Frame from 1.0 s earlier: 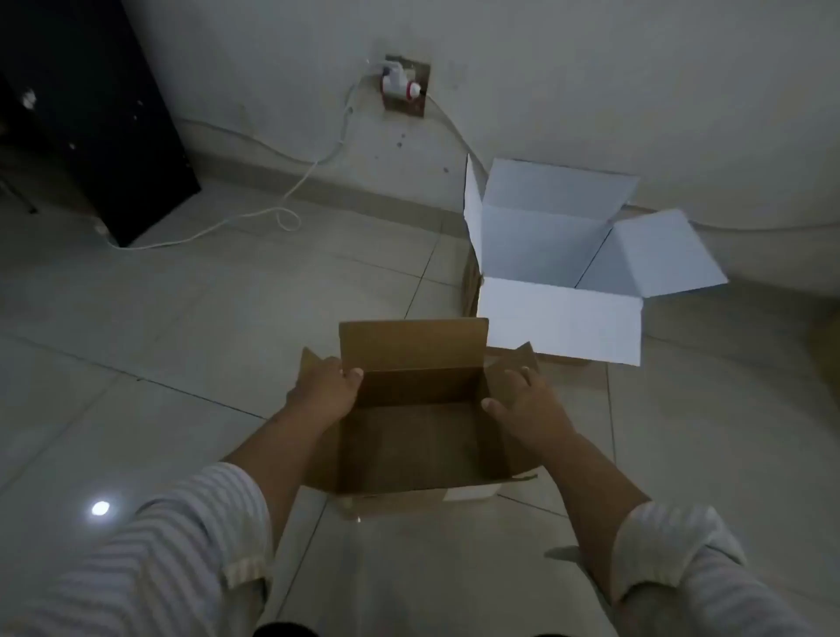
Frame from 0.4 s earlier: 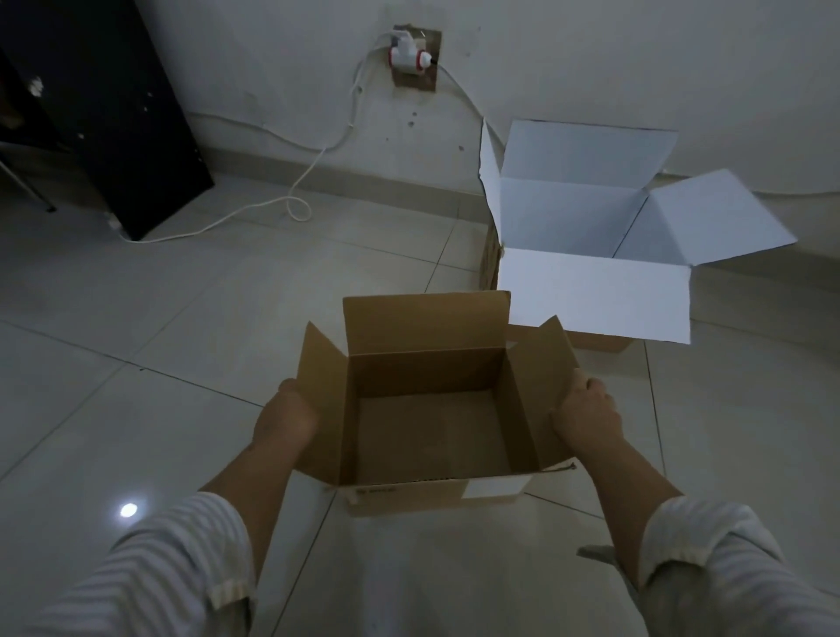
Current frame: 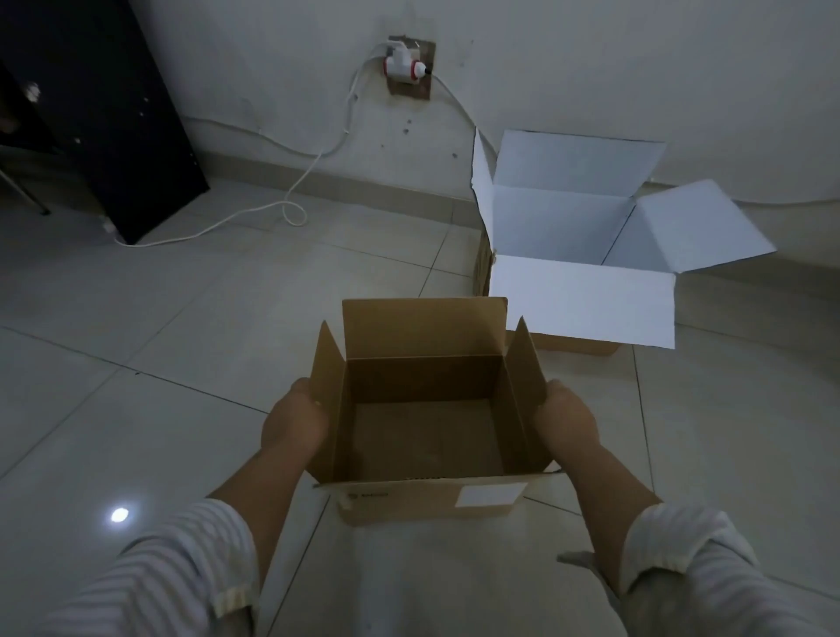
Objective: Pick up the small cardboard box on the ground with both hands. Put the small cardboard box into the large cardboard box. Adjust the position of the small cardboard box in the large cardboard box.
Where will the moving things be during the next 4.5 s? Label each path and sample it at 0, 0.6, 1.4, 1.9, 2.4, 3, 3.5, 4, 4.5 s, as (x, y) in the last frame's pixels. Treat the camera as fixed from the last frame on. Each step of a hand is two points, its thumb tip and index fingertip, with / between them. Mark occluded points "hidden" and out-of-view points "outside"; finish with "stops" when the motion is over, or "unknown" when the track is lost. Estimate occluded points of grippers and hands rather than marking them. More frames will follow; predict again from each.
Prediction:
small brown cardboard box: (427, 412) (556, 238) outside (666, 40) (633, 115) (587, 206) (587, 221) (589, 222) (611, 227)
large white-lined cardboard box: (575, 243) (575, 243) (575, 243) (575, 243) (575, 243) (575, 243) (575, 243) (597, 216) (618, 219)
left hand: (312, 401)/(309, 386) (354, 222)/(354, 215) outside (534, 56)/(529, 57) (530, 104)/(525, 104) (511, 214)/(514, 207) (535, 242)/(525, 231) (563, 260)/(532, 268) (579, 261)/(549, 269)
right hand: (542, 404)/(540, 401) (767, 272)/(749, 266) outside (789, 67)/(782, 73) (723, 145)/(720, 147) (657, 232)/(655, 226) (637, 251)/(634, 245) (618, 269)/(628, 281) (638, 275)/(650, 287)

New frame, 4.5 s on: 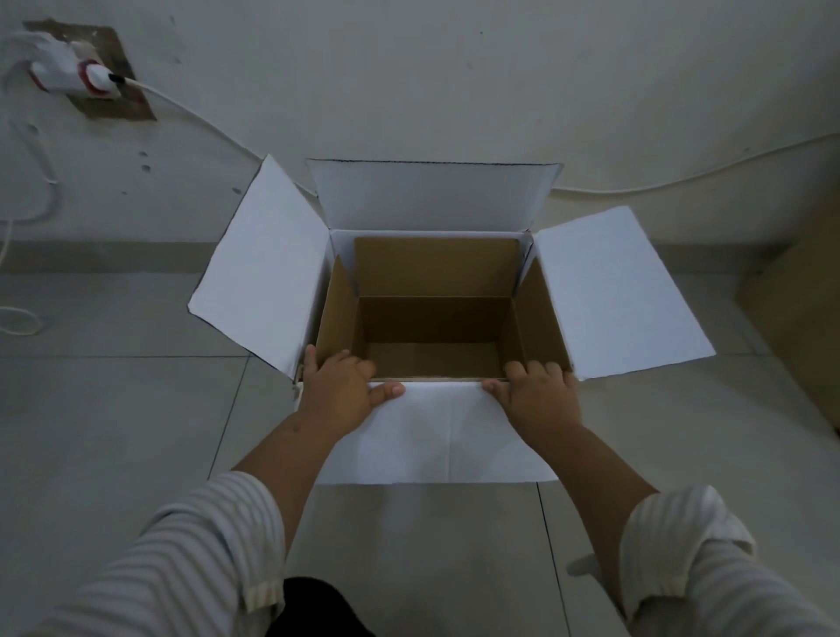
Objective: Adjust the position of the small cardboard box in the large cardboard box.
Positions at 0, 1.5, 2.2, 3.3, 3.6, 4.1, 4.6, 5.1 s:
small brown cardboard box: (437, 314) (573, 314) (655, 314) (739, 274) (751, 265) (754, 252) (750, 238) (746, 232)
large white-lined cardboard box: (436, 319) (658, 347) (732, 340) (798, 273) (799, 267) (783, 254) (766, 242) (752, 239)
left hand: (401, 379)/(371, 384) (540, 366)/(502, 381) (627, 369)/(593, 370) (717, 331)/(683, 331) (743, 322)/(708, 323) (747, 304)/(714, 303) (738, 285)/(708, 284) (736, 279)/(709, 276)
right hand: (489, 380)/(512, 382) (620, 372)/(615, 358) (719, 372)/(733, 380) (792, 338)/(793, 339) (816, 329)/(814, 324) (813, 306)/(816, 308) (800, 288)/(805, 289) (796, 283)/(800, 281)

